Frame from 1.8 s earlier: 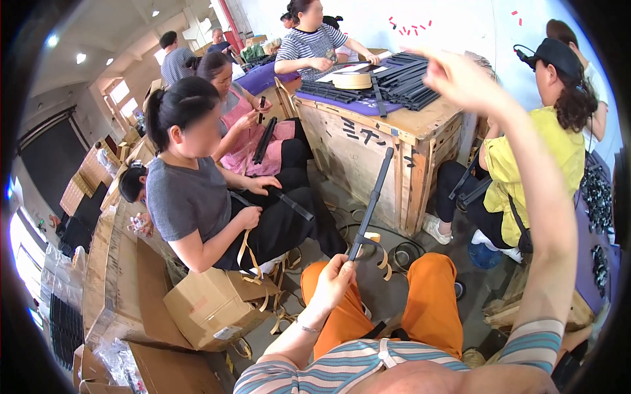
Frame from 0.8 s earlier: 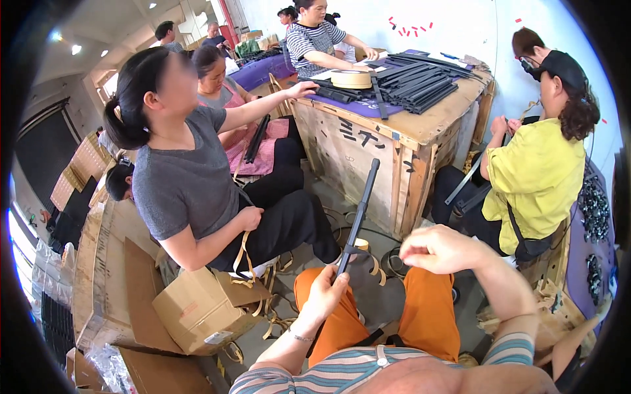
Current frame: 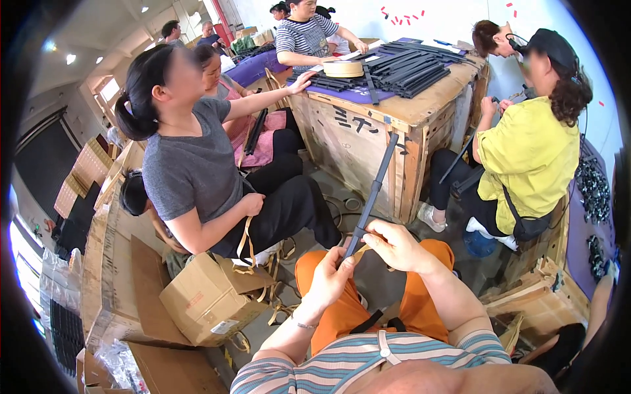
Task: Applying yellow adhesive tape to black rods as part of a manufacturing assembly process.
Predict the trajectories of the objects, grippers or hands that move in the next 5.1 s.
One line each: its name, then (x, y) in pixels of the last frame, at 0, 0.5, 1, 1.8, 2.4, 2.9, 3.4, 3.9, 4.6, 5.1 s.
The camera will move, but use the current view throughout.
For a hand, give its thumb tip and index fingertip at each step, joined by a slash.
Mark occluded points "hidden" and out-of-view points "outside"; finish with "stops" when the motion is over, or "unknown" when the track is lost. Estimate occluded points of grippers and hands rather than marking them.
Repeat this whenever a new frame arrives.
long black rod: (367, 209) (365, 198) (364, 211) (364, 214) (360, 219) (359, 220) (358, 212) (354, 207) (371, 218) (353, 212)
black tape strip with yellow backing: (363, 248) (373, 254) (379, 261) (382, 257) (375, 266) (378, 264) (384, 261) (378, 251) (373, 251) (364, 264)
left hand: (352, 257)/(352, 260) (350, 250)/(350, 253) (349, 255)/(355, 261) (345, 248)/(361, 259) (346, 246)/(360, 253) (340, 240)/(357, 263) (350, 254)/(353, 274) (345, 258)/(349, 269) (346, 246)/(354, 274) (344, 243)/(353, 248)
right hand: (367, 238)/(370, 238) (374, 231)/(376, 233) (373, 233)/(373, 239) (377, 229)/(376, 237) (372, 229)/(372, 235) (370, 237)/(373, 244) (376, 242)/(380, 245) (367, 230)/(375, 240) (370, 239)/(366, 236) (359, 236)/(366, 234)

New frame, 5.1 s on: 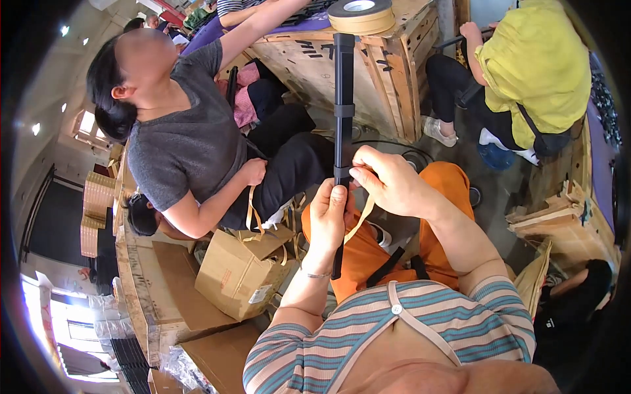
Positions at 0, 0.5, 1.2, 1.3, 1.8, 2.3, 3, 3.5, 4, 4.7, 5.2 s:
long black rod: (343, 148) (347, 166) (305, 125) (333, 134) (328, 145) (354, 153) (328, 163) (332, 161) (327, 158) (327, 156) (316, 156)
black tape strip with yellow backing: (369, 205) (373, 222) (387, 207) (394, 209) (348, 144) (368, 154) (378, 206) (376, 207) (382, 212) (378, 197) (370, 201)
left hand: (341, 186)/(354, 188) (339, 201)/(359, 209) (322, 173)/(347, 183) (328, 152)/(355, 170) (317, 157)/(349, 187) (342, 168)/(370, 195) (375, 213)/(368, 206) (372, 212)/(369, 211) (370, 213)/(368, 216) (371, 209)/(372, 207) (364, 208)/(365, 206)
right hand: (355, 174)/(363, 170) (363, 189)/(370, 187) (388, 176)/(388, 180) (385, 171)/(388, 176) (335, 158)/(341, 143) (359, 161)/(357, 151) (372, 223)/(365, 193) (369, 221)/(366, 190) (413, 153)/(421, 162) (391, 195)/(387, 194) (388, 217)/(380, 211)

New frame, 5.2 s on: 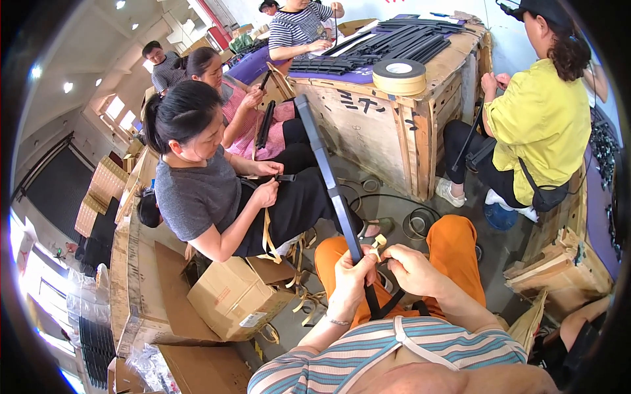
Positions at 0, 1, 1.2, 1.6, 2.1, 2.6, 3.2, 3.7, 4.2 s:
long black rod: (337, 200) (344, 201) (357, 196) (377, 211) (375, 215) (372, 217) (372, 219) (387, 213) (380, 215)
black tape strip with yellow backing: (378, 246) (373, 237) (376, 234) (374, 249) (387, 252) (393, 251) (391, 250) (365, 253) (388, 246)
left hand: (372, 252)/(372, 250) (374, 241)/(375, 242) (385, 247)/(384, 250) (388, 263)/(391, 270) (388, 263)/(388, 269) (386, 264)/(386, 268) (387, 263)/(385, 268) (395, 268)/(398, 272) (379, 251)/(382, 253)
right hand: (392, 263)/(385, 257) (385, 256)/(390, 259) (397, 246)/(396, 257) (402, 231)/(406, 241) (391, 247)/(393, 250) (386, 254)/(389, 254) (381, 253)/(389, 257) (391, 253)/(386, 252) (394, 233)/(395, 240)

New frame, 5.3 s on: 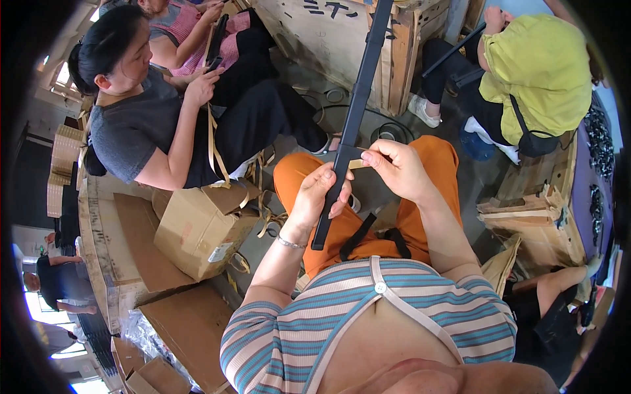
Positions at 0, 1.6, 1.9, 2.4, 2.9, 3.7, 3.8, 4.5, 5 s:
long black rod: (355, 116) (352, 107) (362, 116) (354, 114) (390, 127) (388, 113) (385, 118) (381, 94) (309, 71)
black tape strip with yellow backing: (358, 164) (370, 159) (369, 170) (366, 150) (329, 152) (333, 150) (334, 153) (345, 156) (356, 163)
left hand: (330, 168)/(348, 175) (329, 143)/(349, 172) (346, 152)/(356, 178) (338, 139)/(358, 169) (354, 158)/(371, 202) (382, 156)/(376, 175) (387, 160)/(380, 174) (366, 186)/(366, 186) (352, 158)/(352, 156)
right hand: (366, 154)/(369, 162) (380, 154)/(389, 162) (369, 165)/(370, 157) (365, 149)/(365, 146) (364, 160)/(350, 151) (374, 132)/(370, 131) (373, 136)/(368, 135) (390, 149)/(379, 119) (370, 181)/(369, 166)

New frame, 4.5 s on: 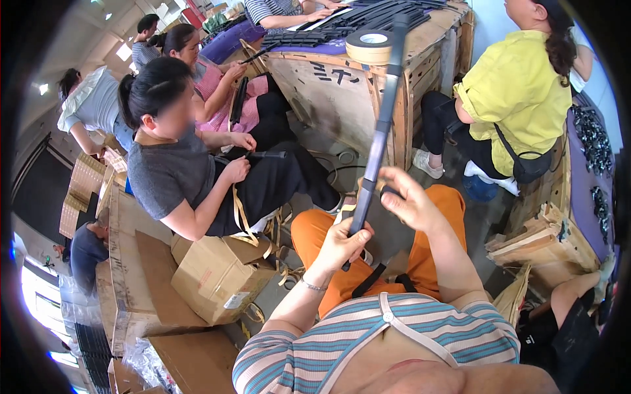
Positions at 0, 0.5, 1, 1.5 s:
long black rod: (377, 153) (319, 138) (336, 161) (369, 166)
black tape strip with yellow backing: (349, 205) (360, 213) (357, 215) (345, 197)
left hand: (368, 231)/(370, 231) (356, 208)/(356, 207) (361, 207)/(360, 210) (360, 212)/(368, 222)
right hand: (384, 196)/(375, 174) (372, 226)/(371, 214) (365, 227)/(368, 227) (369, 180)/(368, 187)

